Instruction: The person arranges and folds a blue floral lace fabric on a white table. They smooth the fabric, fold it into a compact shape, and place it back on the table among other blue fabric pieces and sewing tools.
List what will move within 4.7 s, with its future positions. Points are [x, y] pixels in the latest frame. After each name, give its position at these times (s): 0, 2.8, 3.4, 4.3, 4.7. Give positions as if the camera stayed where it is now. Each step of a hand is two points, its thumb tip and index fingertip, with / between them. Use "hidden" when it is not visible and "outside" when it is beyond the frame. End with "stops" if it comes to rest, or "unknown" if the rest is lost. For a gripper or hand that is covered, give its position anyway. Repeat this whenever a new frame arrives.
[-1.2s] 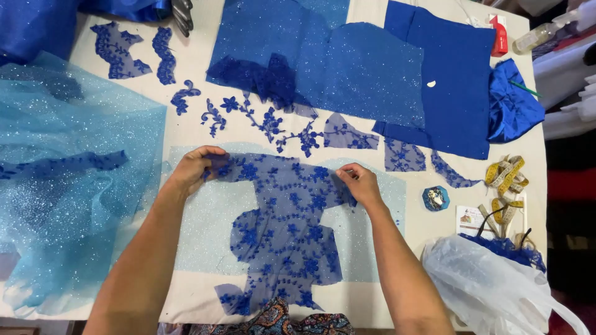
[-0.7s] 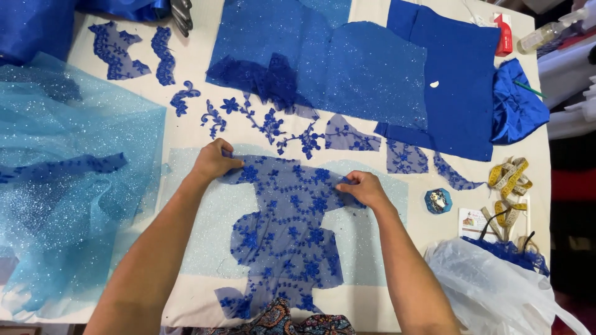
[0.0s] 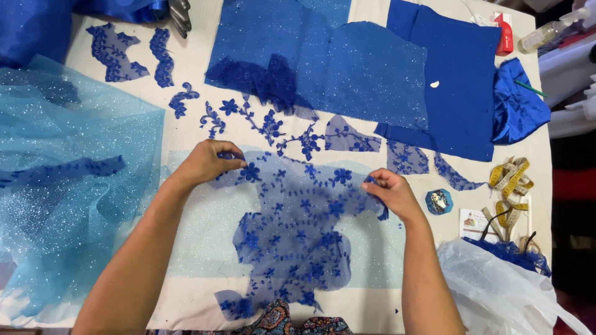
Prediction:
large blue floral lace piece: [292, 228] outside [342, 288] [287, 256] [289, 241]
left hand: [241, 168]/[244, 161] outside [174, 289]/[183, 277] [242, 244]/[241, 235] [286, 180]/[271, 174]
right hand: [363, 189]/[365, 184] outside [494, 315]/[495, 302] [349, 246]/[351, 237] [336, 209]/[342, 201]

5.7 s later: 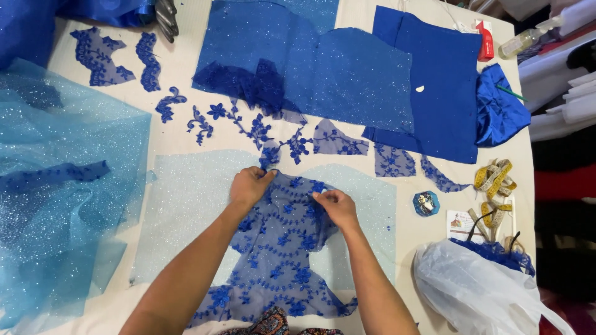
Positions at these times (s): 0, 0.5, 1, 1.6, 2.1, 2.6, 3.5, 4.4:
large blue floral lace piece: [279, 244] [279, 242] [279, 237] [272, 232] [270, 229] [271, 229] [278, 234] [277, 235]
left hand: [277, 175]/[267, 180] [260, 170]/[256, 171] [250, 163]/[249, 159] [238, 164]/[242, 159] [238, 157]/[240, 151] [222, 148]/[218, 146] [311, 201]/[313, 181] [307, 197]/[313, 181]
right hand: [314, 196]/[323, 197] [317, 191]/[325, 189] [322, 180]/[325, 178] [328, 183]/[331, 181] [323, 171]/[324, 171] [322, 170]/[324, 170] [323, 207]/[326, 208] [312, 212]/[319, 214]

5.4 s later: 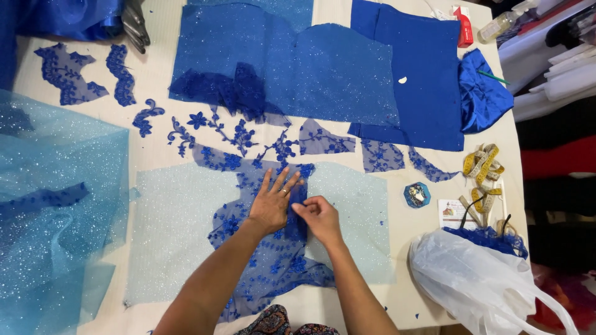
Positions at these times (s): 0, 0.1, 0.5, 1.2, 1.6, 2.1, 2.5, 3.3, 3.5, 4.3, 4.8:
large blue floral lace piece: [272, 240] [272, 241] [274, 239] [271, 236] [268, 234] [267, 229] [266, 228] [271, 237] stops
left hand: [292, 205]/[302, 181] [293, 205]/[301, 181] [307, 213]/[302, 182] [258, 240]/[249, 211] [258, 278]/[248, 244] [254, 280]/[230, 243] [255, 284]/[232, 244] [202, 308]/[196, 311] [204, 314]/[196, 305] [226, 301]/[215, 293] [222, 306]/[211, 299]
right hand: [294, 208]/[305, 205] [290, 210]/[298, 208] [343, 199]/[347, 199] [318, 160]/[319, 160] [301, 183]/[310, 184] [298, 185]/[307, 186] [306, 181]/[316, 178] [332, 301]/[333, 297] [327, 308]/[334, 309] [332, 303]/[340, 299] [367, 280]/[372, 279]

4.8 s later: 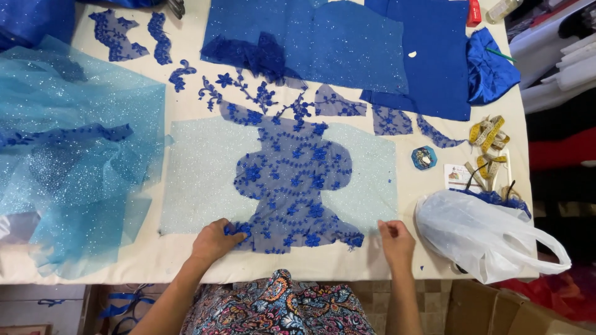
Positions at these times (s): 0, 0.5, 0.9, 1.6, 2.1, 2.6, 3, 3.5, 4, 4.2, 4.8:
large blue floral lace piece: [292, 182] [292, 181] [295, 182] [294, 177] [291, 174] [294, 168] [299, 155] [240, 102] [4, 32] [1, 93] [233, 80]
left hand: [246, 237]/[235, 235] [253, 225]/[254, 225] [247, 218]/[255, 217] [189, 185]/[194, 189] [328, 256]/[325, 227] [328, 205]/[325, 204] [301, 149]/[303, 157] [191, 37]/[195, 44] outside unknown
right hand: [376, 226]/[381, 227] [324, 228]/[328, 225] [333, 238]/[340, 229] [356, 246]/[365, 239] [354, 238]/[358, 243] [356, 216]/[352, 219] [351, 229]/[354, 228] [307, 217]/[314, 206] [295, 205]/[300, 189] [246, 207]/[247, 159] [318, 118]/[308, 106]

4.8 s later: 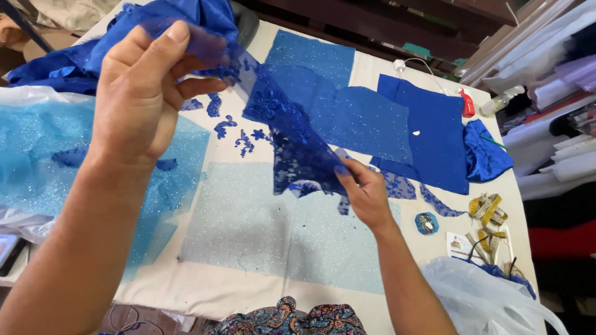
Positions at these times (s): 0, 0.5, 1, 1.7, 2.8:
large blue floral lace piece: [289, 135] [319, 143] [330, 149] [346, 157] [361, 166]
left hand: [181, 32]/[198, 38] [208, 68]/[209, 72] [224, 78]/[222, 87] [257, 109]/[253, 88] [246, 97]/[249, 90]
right hand: [338, 170]/[331, 161] [407, 169]/[397, 158] [412, 167]/[399, 158] [423, 182]/[422, 177] [457, 176]/[427, 176]

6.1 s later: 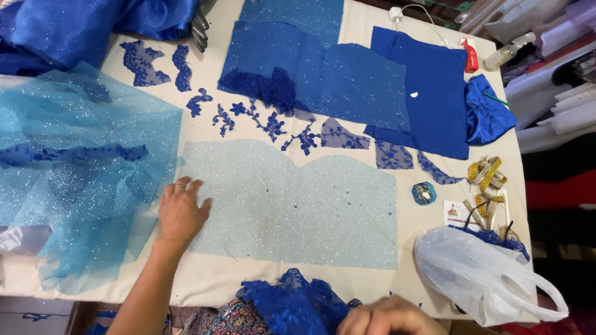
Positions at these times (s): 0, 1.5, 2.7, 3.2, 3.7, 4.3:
large blue floral lace piece: [293, 302] [305, 234] [290, 186] [289, 195] [287, 192] [289, 182]
left hand: [210, 199]/[200, 182] [269, 188]/[269, 197] [258, 153]/[259, 156] [249, 150]/[247, 150] [246, 142]/[245, 143] [244, 139]/[245, 137]
right hand: outside [408, 210]/[398, 223] [353, 163]/[353, 164] [341, 160]/[343, 162] [346, 155]/[350, 158] [354, 159]/[357, 157]

